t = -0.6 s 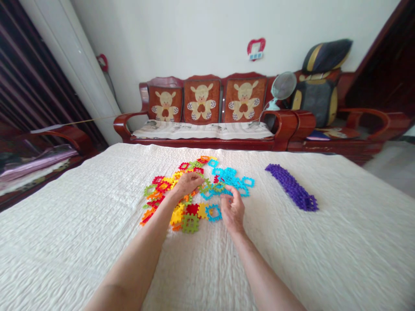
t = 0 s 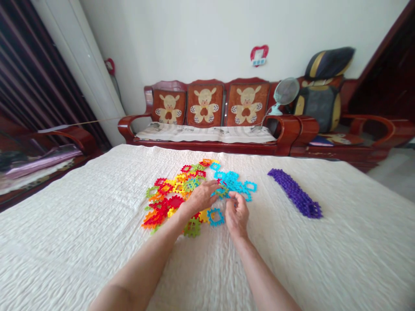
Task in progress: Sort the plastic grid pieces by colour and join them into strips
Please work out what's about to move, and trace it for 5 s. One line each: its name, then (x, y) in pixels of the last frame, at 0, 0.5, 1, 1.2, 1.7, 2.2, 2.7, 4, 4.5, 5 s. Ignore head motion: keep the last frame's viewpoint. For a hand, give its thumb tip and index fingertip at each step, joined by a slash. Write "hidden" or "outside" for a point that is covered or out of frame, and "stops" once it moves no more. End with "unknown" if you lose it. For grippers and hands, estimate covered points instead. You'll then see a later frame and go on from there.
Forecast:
green arched grid piece: (221, 191) (201, 180) (203, 181) stops
blue window grid piece: hidden hidden hidden hidden hidden hidden hidden (194, 180) (215, 181) hidden
left hand: (216, 195)/(221, 188) (200, 184)/(202, 178) (218, 182)/(215, 180) (221, 184)/(216, 182) (178, 173)/(178, 172) (197, 188)/(197, 181) (203, 186)/(203, 186) (188, 178)/(192, 174) (209, 177)/(211, 173) (221, 223)/(226, 202)
right hand: (230, 198)/(230, 194) (229, 199)/(229, 193) (231, 200)/(230, 193) (231, 199)/(230, 193) (230, 199)/(229, 194) (259, 195)/(260, 190) (256, 199)/(254, 190) (251, 200)/(246, 193) stops

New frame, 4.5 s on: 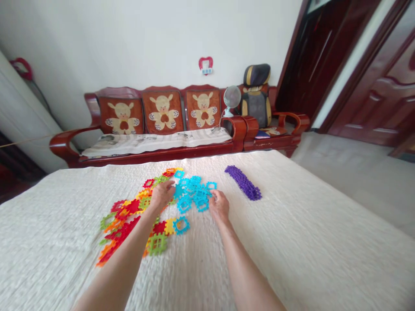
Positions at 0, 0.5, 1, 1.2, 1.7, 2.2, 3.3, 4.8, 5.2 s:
blue square frame piece: (181, 225) (185, 223) (205, 205) (206, 204) (203, 205) stops
left hand: (172, 187)/(173, 182) (187, 229)/(191, 207) (198, 204)/(199, 195) (194, 194)/(195, 190) (192, 192)/(192, 188) (193, 192)/(193, 188) (189, 196)/(191, 189) (193, 195)/(196, 194) (192, 195)/(196, 193)
right hand: (214, 198)/(210, 191) (214, 198)/(210, 192) (214, 197)/(211, 192) (215, 197)/(212, 191) (203, 203)/(198, 197) (209, 190)/(203, 181) (212, 186)/(207, 178) (204, 192)/(202, 189) (205, 192)/(202, 192)

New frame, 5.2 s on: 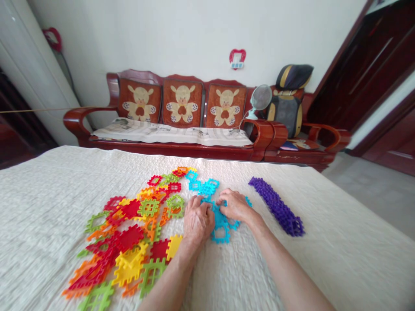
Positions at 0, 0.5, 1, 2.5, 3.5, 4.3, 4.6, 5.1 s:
blue square frame piece: (246, 203) (246, 203) (246, 203) (246, 203) (246, 203) (246, 203) (243, 197) (239, 179)
blue triangular piece: hidden hidden (230, 185) (231, 187) (233, 180) (242, 181) stops
right hand: (222, 207)/(217, 206) (225, 208)/(221, 207) (235, 184)/(234, 183) (239, 192)/(233, 184) (237, 183)/(229, 182) (240, 203)/(241, 190) (240, 205)/(240, 196) (237, 183)/(240, 175)

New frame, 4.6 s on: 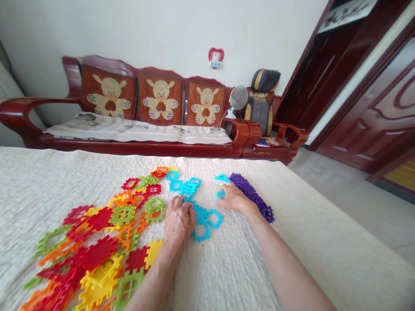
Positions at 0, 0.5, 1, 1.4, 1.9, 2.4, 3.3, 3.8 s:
blue square frame piece: (222, 194) (219, 177) (214, 187) (216, 188) (221, 177) (220, 172) (221, 181) (220, 177)
left hand: (189, 207)/(193, 206) (189, 207)/(193, 206) (192, 207)/(196, 204) (191, 204)/(194, 198) stops
right hand: (221, 202)/(221, 193) (218, 180)/(221, 172) (213, 193)/(211, 183) (215, 195)/(212, 184) (227, 179)/(218, 172) (223, 175)/(218, 167) (222, 187)/(216, 178) (222, 182)/(215, 172)

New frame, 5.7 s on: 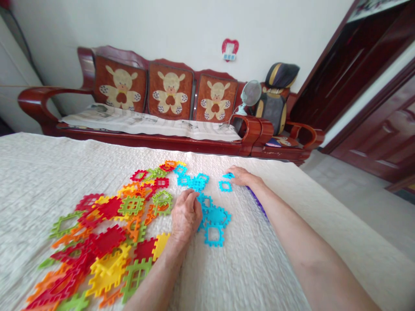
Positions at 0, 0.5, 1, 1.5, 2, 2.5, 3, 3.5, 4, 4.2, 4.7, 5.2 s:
blue square frame piece: (226, 186) (225, 185) (224, 186) (228, 178) (231, 177) (231, 177) hidden hidden hidden hidden hidden hidden
blue grid piece: (207, 202) (207, 202) (207, 202) (207, 202) (207, 202) (209, 200) (231, 179) stops
solid blue square piece: (219, 215) (219, 215) (219, 215) (219, 215) (219, 215) (219, 215) (219, 215) (219, 215) (219, 215) (219, 215) (217, 210) (223, 204)
right hand: (231, 181)/(225, 176) (228, 188)/(220, 184) (229, 192)/(218, 181) (231, 182)/(222, 174) (218, 192)/(211, 183) (210, 199)/(208, 197) (239, 177)/(236, 174) (238, 175)/(234, 172) (237, 175)/(234, 171) (234, 176)/(229, 172) (214, 219)/(217, 210) (225, 200)/(225, 206)

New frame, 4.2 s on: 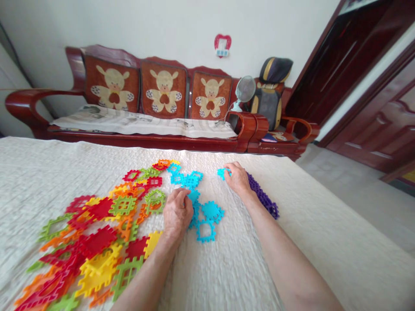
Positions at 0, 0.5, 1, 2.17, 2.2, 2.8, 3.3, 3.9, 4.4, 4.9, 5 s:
solid blue square piece: (211, 210) (209, 207) (215, 200) (226, 175) (226, 175) (224, 175) (226, 175) (226, 175) hidden hidden hidden
blue round-hole piece: hidden hidden (214, 213) (214, 213) (214, 213) (214, 213) (214, 211) (227, 202) stops
right hand: (227, 172)/(222, 168) (206, 216)/(210, 207) (217, 196)/(218, 202) (232, 181)/(226, 167) (233, 180)/(227, 166) (229, 182)/(222, 170) (214, 221)/(212, 206) (229, 196)/(221, 185) (217, 179)/(213, 176) (217, 177)/(214, 174) (220, 175)/(215, 170)

